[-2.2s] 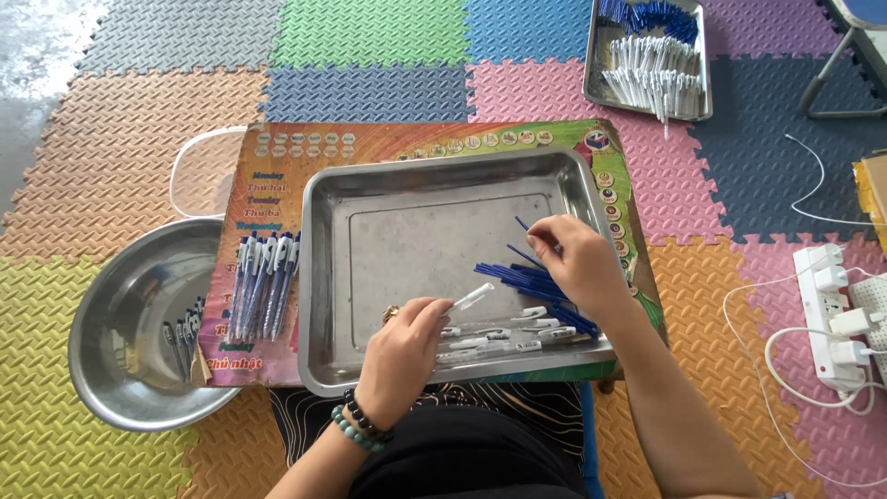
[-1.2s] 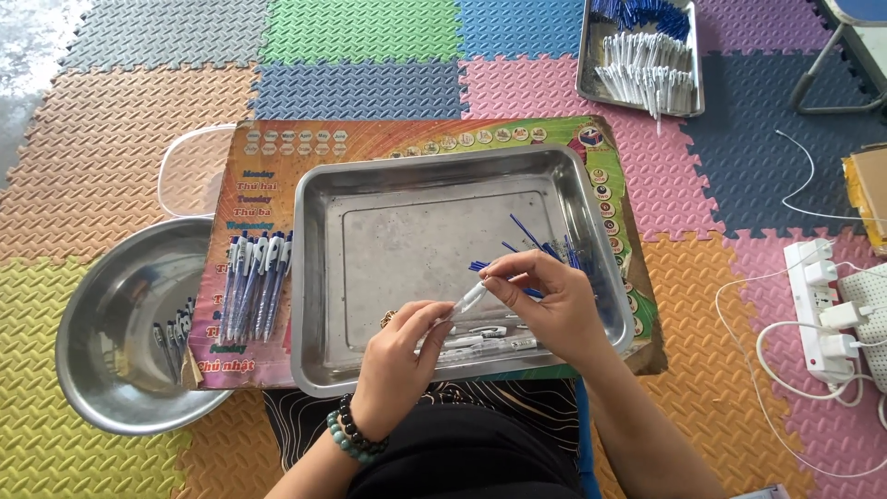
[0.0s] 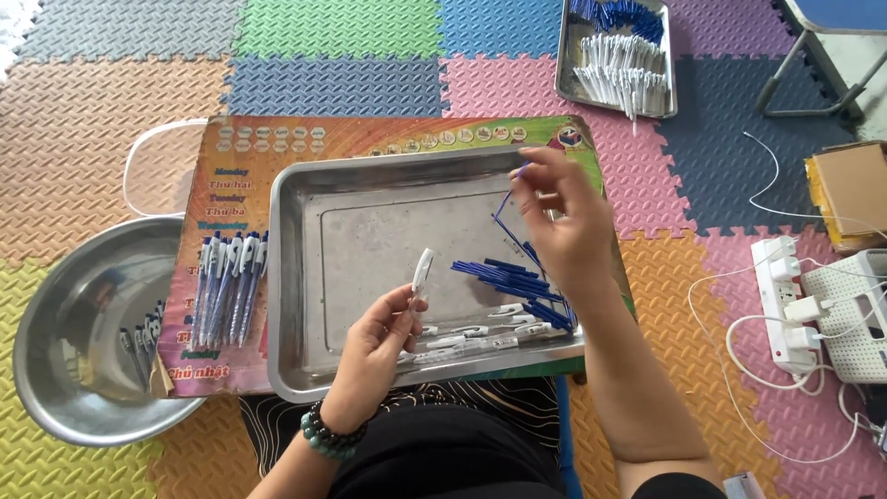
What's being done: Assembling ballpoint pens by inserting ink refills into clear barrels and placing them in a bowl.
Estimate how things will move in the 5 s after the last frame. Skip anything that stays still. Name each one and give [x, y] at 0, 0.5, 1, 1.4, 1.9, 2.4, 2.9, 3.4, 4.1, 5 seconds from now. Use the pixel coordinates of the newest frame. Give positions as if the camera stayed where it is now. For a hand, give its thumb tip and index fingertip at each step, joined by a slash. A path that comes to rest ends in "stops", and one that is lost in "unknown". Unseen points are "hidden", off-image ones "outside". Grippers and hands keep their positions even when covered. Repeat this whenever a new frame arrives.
clear pen barrel with white clip: [419, 281] [428, 284] [430, 288] [429, 287] [420, 284] [419, 283] [418, 282] [434, 294] stops
thin blue ink refill: [503, 202] [473, 226] [476, 223] [441, 271] hidden hidden hidden hidden hidden hidden
blue pen push button: hidden hidden hidden hidden hidden hidden hidden [462, 243] [459, 255] [461, 265]
right hand: [515, 188]/[526, 162] [488, 208]/[502, 180] [484, 210]/[498, 185] [458, 247]/[461, 232] [507, 207]/[505, 198] [517, 254]/[522, 251] [501, 263]/[500, 262] [465, 234]/[471, 216] [467, 246]/[468, 237] [463, 265]/[462, 265]

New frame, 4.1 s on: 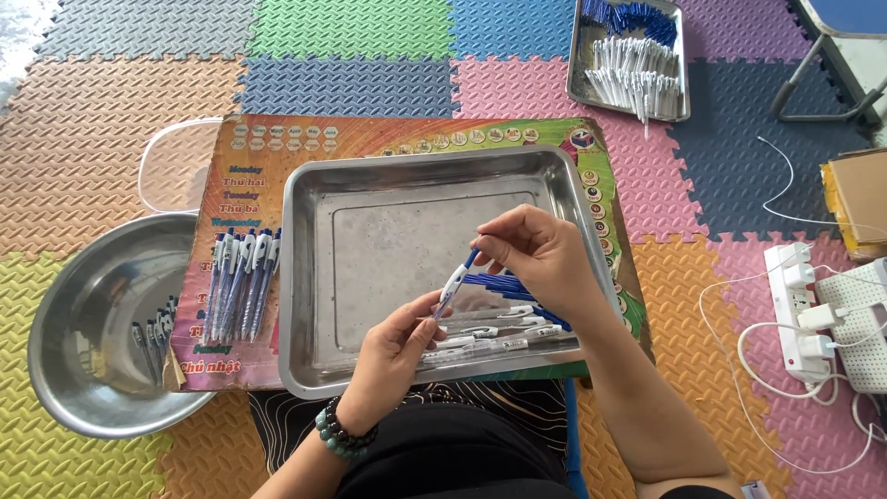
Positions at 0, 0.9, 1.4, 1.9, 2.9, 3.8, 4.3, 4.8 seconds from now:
clear pen barrel with white clip: [448, 295] [448, 296] [452, 296] [454, 298] [425, 282] [206, 274] [206, 268] [202, 288]
blue pen push button: [473, 255] [473, 265] [477, 269] [465, 262] [444, 249] [205, 239] stops
left hand: [432, 325]/[442, 294] [430, 324]/[443, 296] [432, 326]/[446, 296] [434, 327]/[449, 299] [412, 326]/[422, 287] [236, 297]/[225, 278] [233, 292]/[218, 277] [333, 275]/[338, 270]
right hand: [479, 247]/[480, 237] [475, 265]/[473, 266] [476, 267]/[479, 277] [477, 267]/[486, 281] [546, 212]/[544, 206] [524, 260]/[522, 253] [537, 271]/[531, 259] [541, 257]/[538, 250]

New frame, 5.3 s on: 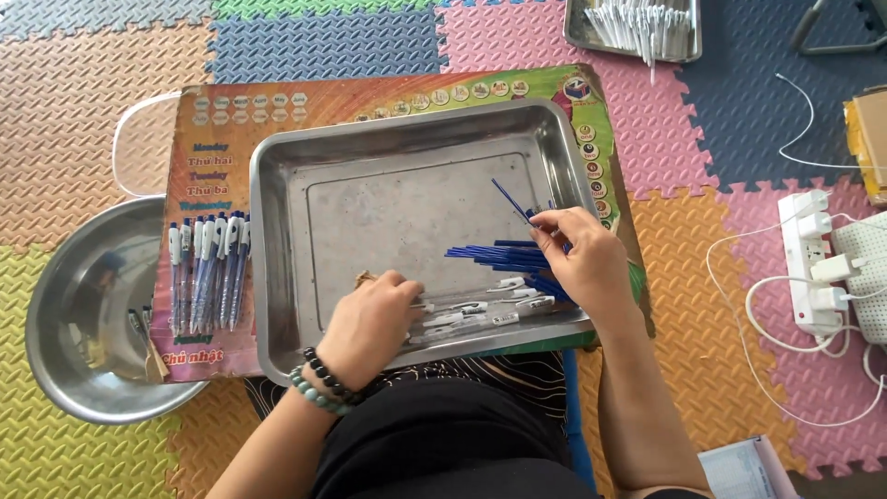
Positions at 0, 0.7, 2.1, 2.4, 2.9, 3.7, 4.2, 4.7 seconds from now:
clear pen barrel with white clip: [393, 324] [429, 291] [409, 278] [414, 284] [413, 281] [406, 276] [404, 270] [383, 274]
thin blue ink refill: [513, 202] [513, 202] [492, 170] [458, 211] [432, 231] hidden hidden hidden
left hand: [413, 317]/[414, 301] [438, 295]/[433, 280] [409, 297]/[415, 255] [415, 298]/[423, 264] [412, 297]/[422, 264] [408, 298]/[412, 264] [407, 298]/[405, 258] [395, 294]/[374, 248]
right hand: [534, 231]/[533, 222] [486, 252]/[494, 239] [487, 180]/[491, 160] [467, 202]/[482, 153] [434, 235]/[440, 207] [480, 252]/[484, 250] [476, 252]/[479, 247] [487, 252]/[489, 248]

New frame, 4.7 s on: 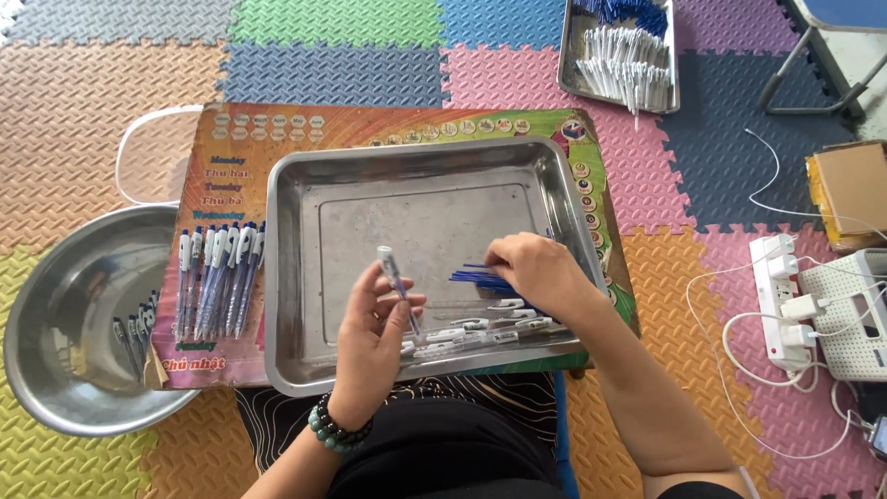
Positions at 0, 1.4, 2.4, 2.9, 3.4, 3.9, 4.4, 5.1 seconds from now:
clear pen barrel with white clip: [398, 284] [429, 294] [431, 294] [436, 296] [438, 299] [435, 299] [241, 260] [238, 278]
blue pen push button: hidden [465, 246] [458, 263] [463, 271] [465, 270] [467, 270] [248, 226] hidden
left hand: [405, 305]/[387, 261] [424, 310]/[433, 280] [425, 313]/[435, 286] [428, 314]/[438, 293] [427, 315]/[440, 290] [427, 311]/[439, 294] [242, 274]/[237, 258] [381, 306]/[391, 296]
right hand: [490, 272]/[491, 268] [464, 248]/[471, 229] [463, 262]/[464, 252] [470, 275]/[460, 266] [467, 272]/[462, 277] [478, 271]/[469, 261] [523, 258]/[524, 249] [540, 239]/[545, 244]

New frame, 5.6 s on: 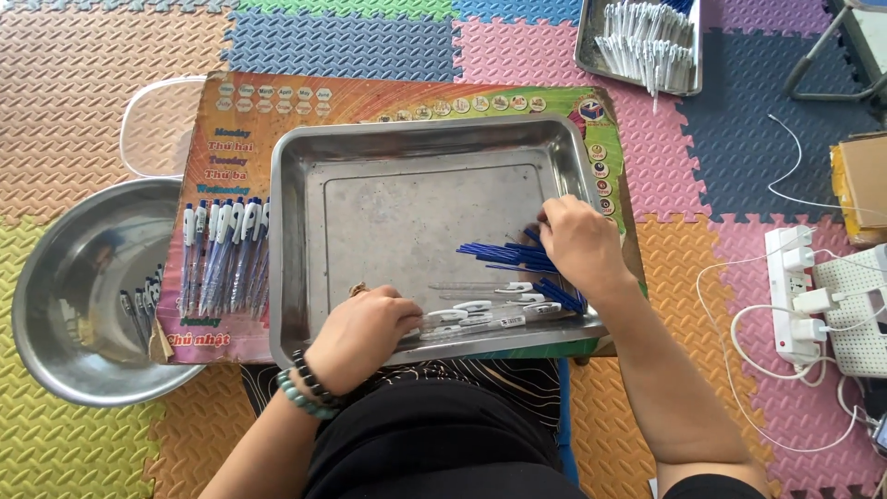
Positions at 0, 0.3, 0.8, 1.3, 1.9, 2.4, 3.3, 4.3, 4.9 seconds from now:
clear pen barrel with white clip: [412, 333] [404, 334] [454, 273] [455, 275] [434, 261] [455, 280] [451, 280] [441, 271] [445, 272]
thin blue ink refill: hidden hidden hidden hidden [486, 249] [524, 213] [471, 252] hidden hidden
blue pen push button: hidden hidden hidden hidden hidden hidden hidden [490, 200] [482, 222]
left hand: [417, 322]/[413, 324] [397, 337]/[393, 325] [437, 302]/[446, 279] [437, 304]/[447, 281] [421, 294]/[433, 273] [430, 305]/[443, 282] [430, 306]/[444, 283] [418, 300]/[439, 274] [420, 301]/[442, 274]
right hand: [544, 226]/[547, 226] [534, 230]/[532, 210] [519, 220]/[525, 217] [482, 248]/[487, 242] [501, 267]/[504, 266] [555, 192]/[574, 164] [496, 236]/[490, 227] [491, 203]/[502, 169] [486, 217]/[495, 194]

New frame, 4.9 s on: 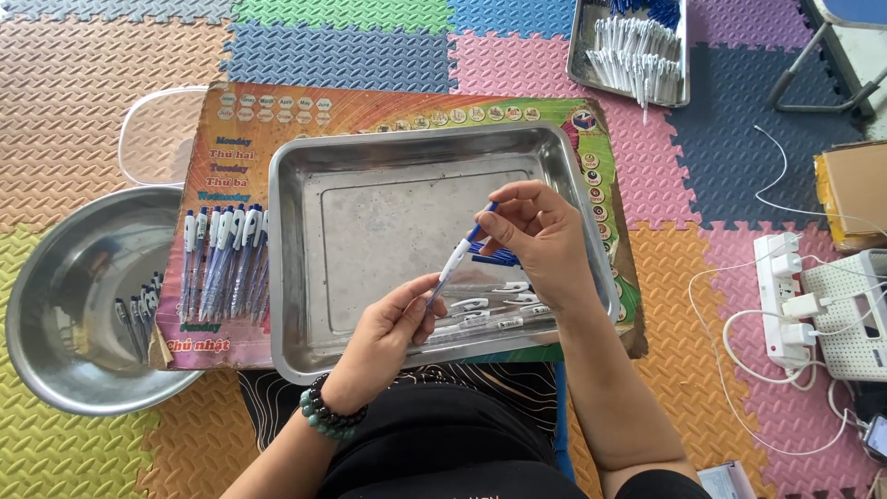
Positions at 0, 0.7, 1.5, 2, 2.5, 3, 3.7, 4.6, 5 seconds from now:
clear pen barrel with white clip: [445, 274] [448, 277] [454, 277] [455, 282] [454, 286] [453, 285] [456, 287] [457, 293] [461, 292]
blue pen push button: [481, 225] [477, 237] [486, 240] [486, 246] [485, 252] hidden hidden hidden [496, 267]
left hand: [420, 303]/[441, 276] [423, 306]/[444, 280] [423, 306]/[446, 280] [425, 314]/[455, 288] [425, 316]/[453, 290] [423, 320]/[450, 289] [427, 317]/[458, 296] stops
right hand: [485, 219]/[493, 198] [485, 229]/[477, 222] [494, 230]/[488, 229] [495, 243]/[483, 238] [487, 252]/[484, 247] [485, 251]/[481, 255] [493, 252]/[489, 252] [494, 264]/[491, 270] [495, 252]/[522, 280]

